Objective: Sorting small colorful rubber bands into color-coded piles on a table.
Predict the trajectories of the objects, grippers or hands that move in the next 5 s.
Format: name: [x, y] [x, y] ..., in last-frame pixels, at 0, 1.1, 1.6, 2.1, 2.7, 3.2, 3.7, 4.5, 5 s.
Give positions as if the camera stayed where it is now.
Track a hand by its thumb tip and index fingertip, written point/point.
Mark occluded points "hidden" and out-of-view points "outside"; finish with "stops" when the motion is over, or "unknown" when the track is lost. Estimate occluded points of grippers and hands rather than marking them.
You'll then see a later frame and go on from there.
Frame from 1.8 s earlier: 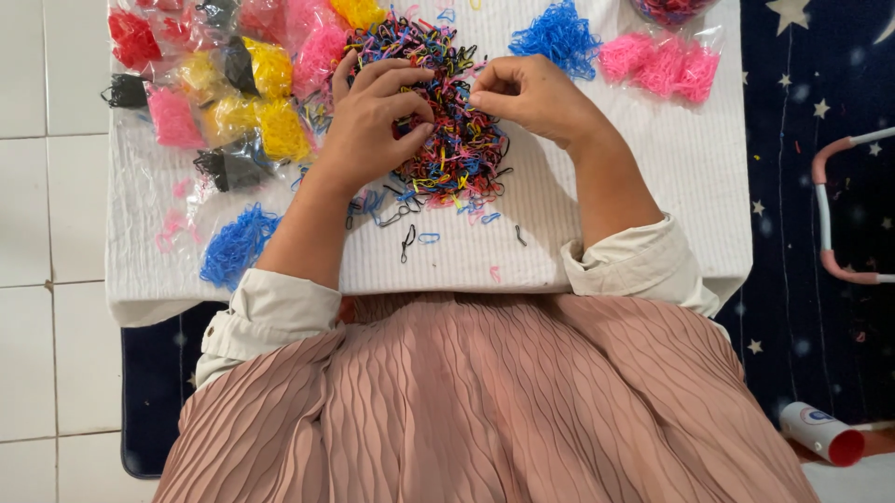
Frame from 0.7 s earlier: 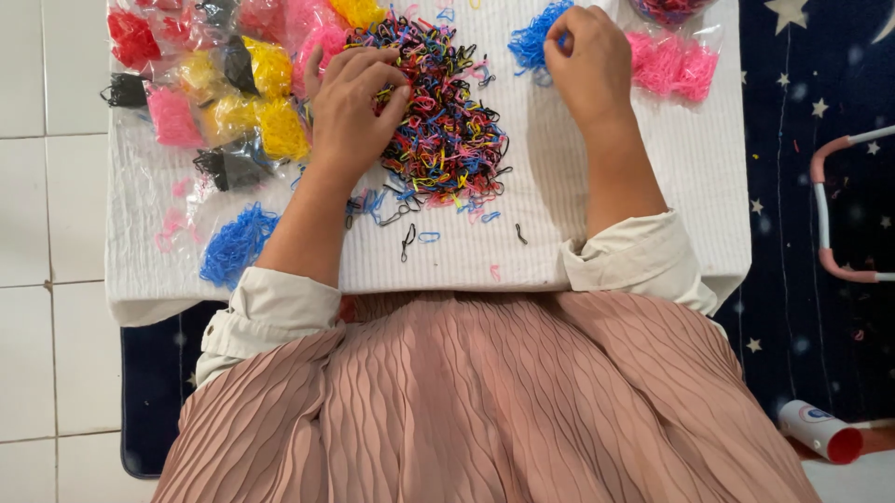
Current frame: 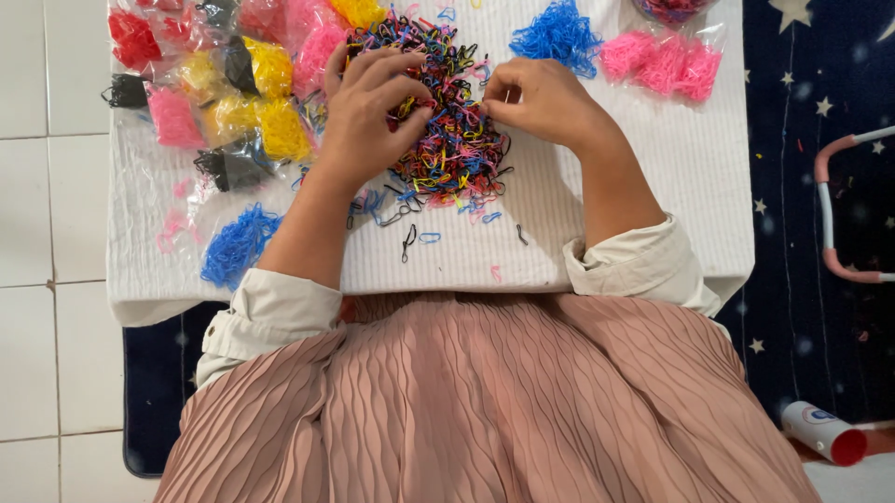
left hand: [431, 109]/[427, 103] [433, 107]/[430, 105] [422, 97]/[419, 99] [421, 97]/[426, 86] [434, 140]/[440, 125] [417, 96]/[413, 98] [419, 94]/[415, 95] stops
right hand: [487, 106]/[493, 108] [439, 104]/[446, 103] [446, 94]/[450, 92] [464, 114]/[455, 108] [456, 97]/[451, 92] [530, 28]/[524, 22] [522, 48]/[513, 45] [564, 61]/[566, 49] [586, 40]/[574, 36]

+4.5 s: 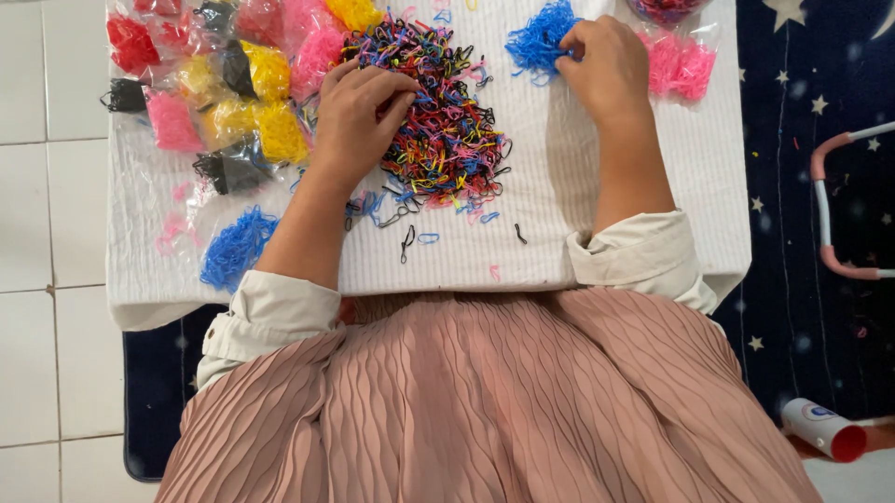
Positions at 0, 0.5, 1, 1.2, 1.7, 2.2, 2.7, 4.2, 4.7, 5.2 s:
left hand: [411, 93]/[416, 91] [411, 94]/[417, 93] [413, 95]/[417, 93] [415, 100]/[420, 96] [414, 100]/[419, 96] [412, 93]/[416, 92] [394, 72]/[399, 68] [415, 138]/[415, 127] [418, 100]/[412, 97] [397, 107]/[412, 67]
right hand: [561, 60]/[563, 49] [582, 39]/[571, 35] [571, 36]/[555, 29] [544, 46]/[543, 34] [555, 43]/[548, 39] [558, 32]/[550, 26] [480, 98]/[473, 85] [450, 121]/[455, 118] [437, 100]/[434, 95] [441, 90]/[443, 91]

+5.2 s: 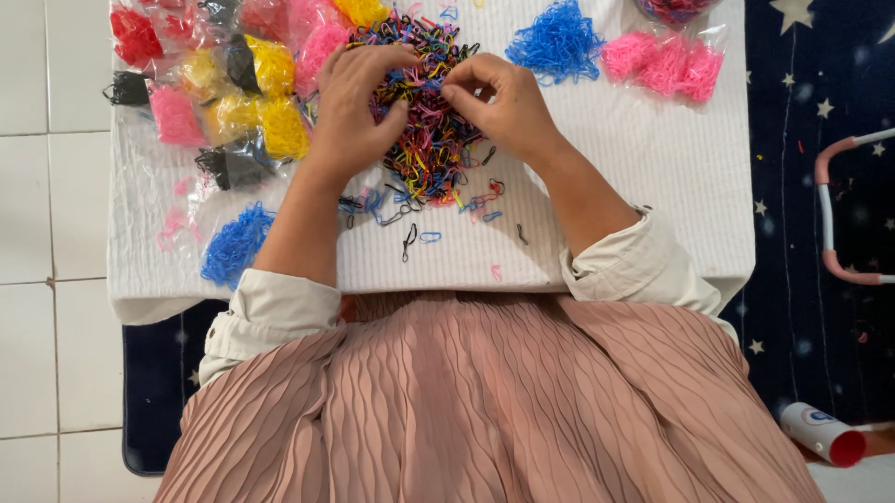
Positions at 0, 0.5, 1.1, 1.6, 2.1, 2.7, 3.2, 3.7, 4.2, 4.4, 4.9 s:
pile of mixed-color rubber bands: [425, 112] [425, 112] [425, 112] [425, 112] [425, 112] [425, 112] [425, 112] [425, 112] [430, 102] [429, 91] [418, 95]
blue rubber band: [438, 87] [435, 85] [429, 88] [454, 62] hidden hidden hidden hidden hidden hidden hidden
left hand: [400, 106]/[416, 66] [422, 95]/[421, 84] [420, 90]/[416, 90] [389, 66]/[387, 70] [388, 80]/[391, 73] [376, 68]/[384, 67] [425, 105]/[419, 97] [443, 140]/[441, 94] [451, 199]/[468, 115] [431, 154]/[448, 105] [417, 77]/[413, 44]
right hand: [445, 89]/[446, 91] [445, 85]/[448, 87] [434, 94]/[440, 93] [461, 68]/[466, 72] [520, 40]/[521, 32] [408, 120]/[413, 117] [422, 103]/[426, 103] [531, 34]/[535, 37] [518, 40]/[519, 28] [474, 63]/[478, 50] [469, 66]/[465, 54]

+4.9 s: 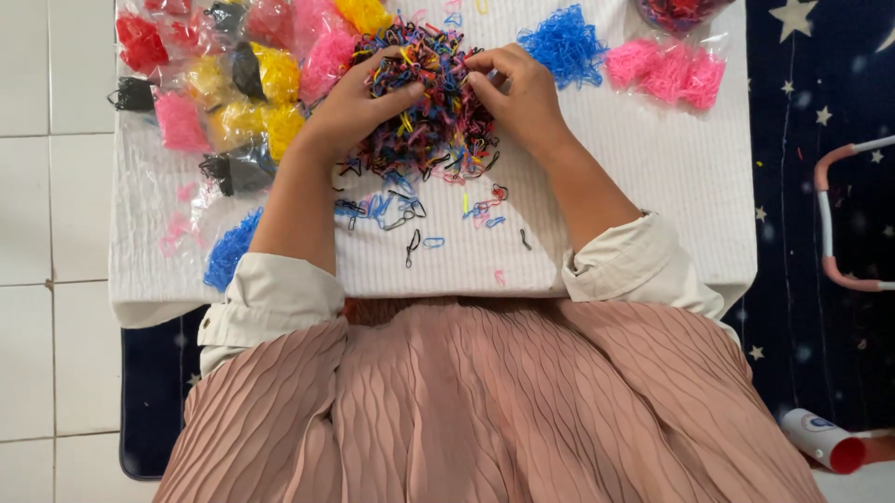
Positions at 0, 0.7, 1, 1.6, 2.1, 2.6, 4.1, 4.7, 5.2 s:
blue rubber band: hidden hidden hidden hidden hidden hidden hidden [445, 86] [460, 72]
left hand: [422, 88]/[417, 56] [407, 78]/[404, 44] [409, 80]/[407, 44] [430, 100]/[431, 92] [423, 90]/[423, 88] [429, 93]/[426, 95] [426, 101]/[429, 93] [432, 110]/[434, 86] [426, 101]/[426, 99]
right hand: [472, 77]/[468, 65] [427, 112]/[431, 97] [420, 117]/[423, 110] [437, 100]/[438, 96] [437, 97]/[436, 82] [450, 88]/[439, 85] [430, 113]/[437, 106] [451, 86]/[454, 93] [471, 81]/[465, 73]

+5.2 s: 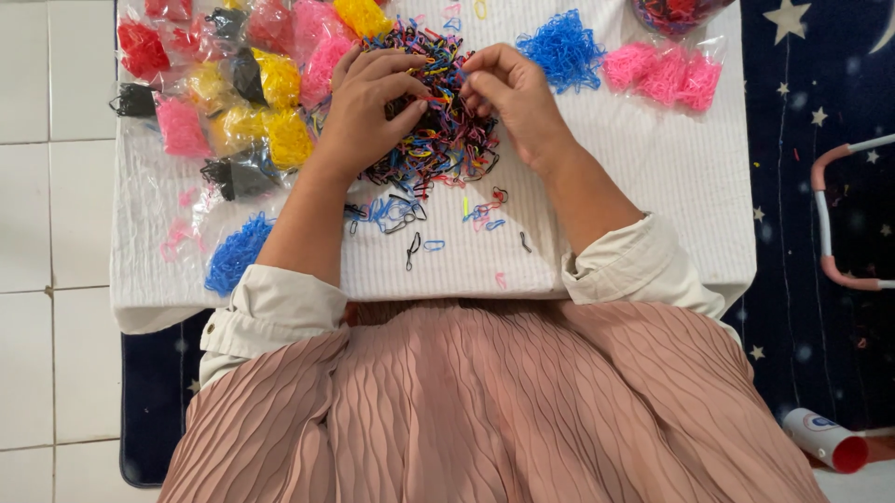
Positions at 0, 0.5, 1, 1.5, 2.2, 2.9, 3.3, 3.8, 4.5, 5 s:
left hand: [426, 102]/[426, 99] [423, 98]/[423, 96] [424, 93]/[419, 92] [432, 104]/[435, 82] [412, 86]/[419, 69] [392, 58]/[400, 46] [403, 67]/[412, 68] [424, 91]/[428, 79] [414, 90]/[418, 83] [433, 95]/[429, 80]
right hand: [472, 81]/[466, 73] [470, 82]/[472, 73] [443, 103]/[447, 99] [447, 100]/[448, 99] [447, 100]/[466, 50] [446, 107]/[433, 84] [452, 109]/[449, 104] [462, 114]/[459, 111] [435, 102]/[439, 91] [434, 102]/[441, 95]

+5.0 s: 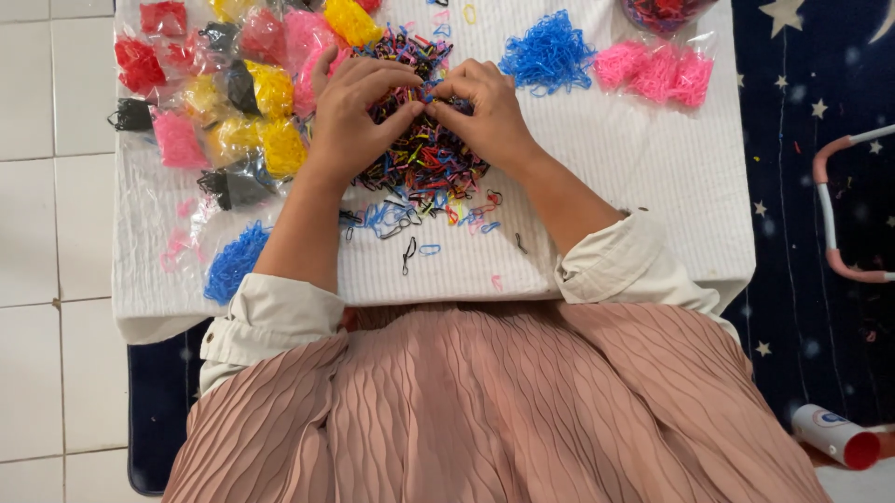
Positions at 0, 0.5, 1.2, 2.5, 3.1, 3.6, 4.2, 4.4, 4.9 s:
pile of mixed-color rubber bands: [421, 129] [421, 129] [421, 129] [421, 129] [421, 129] [421, 129] [407, 97] [404, 112] [418, 118]
left hand: [423, 101]/[419, 86] [427, 106]/[418, 101] [416, 95]/[406, 95] [407, 94]/[407, 94] [402, 85]/[402, 84] [369, 56]/[374, 55] [356, 51]/[362, 53] [387, 72]/[389, 67] [417, 106]/[410, 106]
right hand: [425, 107]/[432, 100] [422, 101]/[430, 98] [443, 107]/[424, 90] [557, 41]/[548, 24] [497, 82]/[506, 87] [413, 165]/[421, 170] [386, 166]/[394, 164] [424, 115]/[419, 109] [433, 141]/[438, 131]

